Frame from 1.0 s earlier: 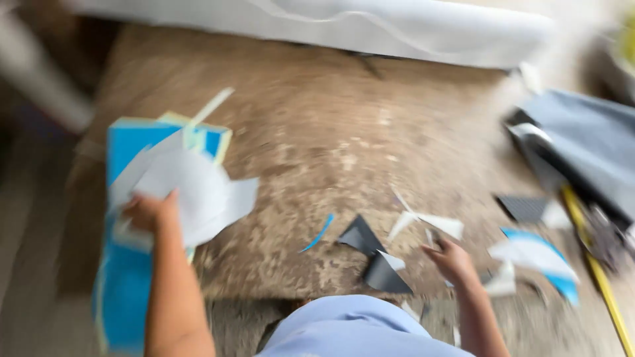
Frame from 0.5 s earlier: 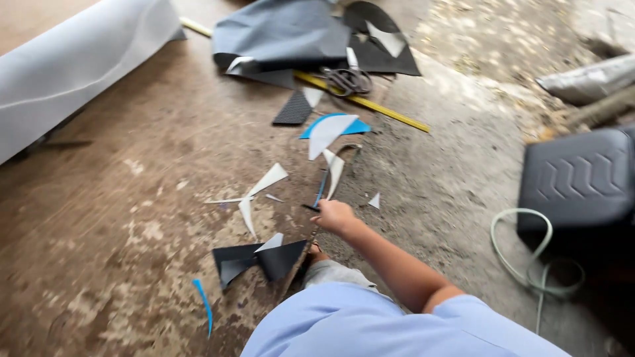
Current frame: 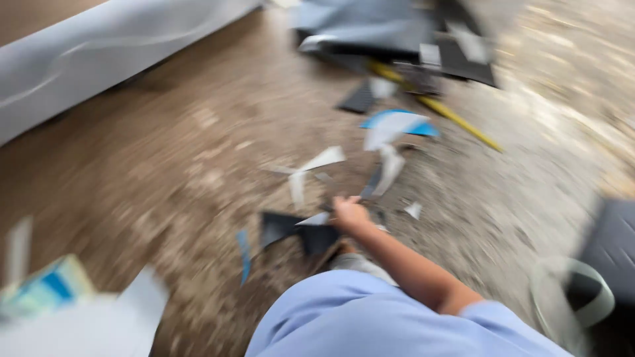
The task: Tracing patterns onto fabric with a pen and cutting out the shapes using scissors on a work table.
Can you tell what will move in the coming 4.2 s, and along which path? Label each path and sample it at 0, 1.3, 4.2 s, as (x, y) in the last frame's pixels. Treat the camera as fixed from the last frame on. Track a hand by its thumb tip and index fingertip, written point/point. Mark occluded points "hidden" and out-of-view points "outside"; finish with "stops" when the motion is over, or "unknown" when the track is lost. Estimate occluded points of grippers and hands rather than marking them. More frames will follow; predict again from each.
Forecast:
stack of blue and grey fabric cutouts: (74, 319) outside outside
black pen: (328, 208) (333, 194) (427, 288)
left hand: (68, 329)/(38, 328) outside outside
right hand: (330, 223)/(340, 202) (331, 214)/(343, 191) (428, 303)/(431, 301)

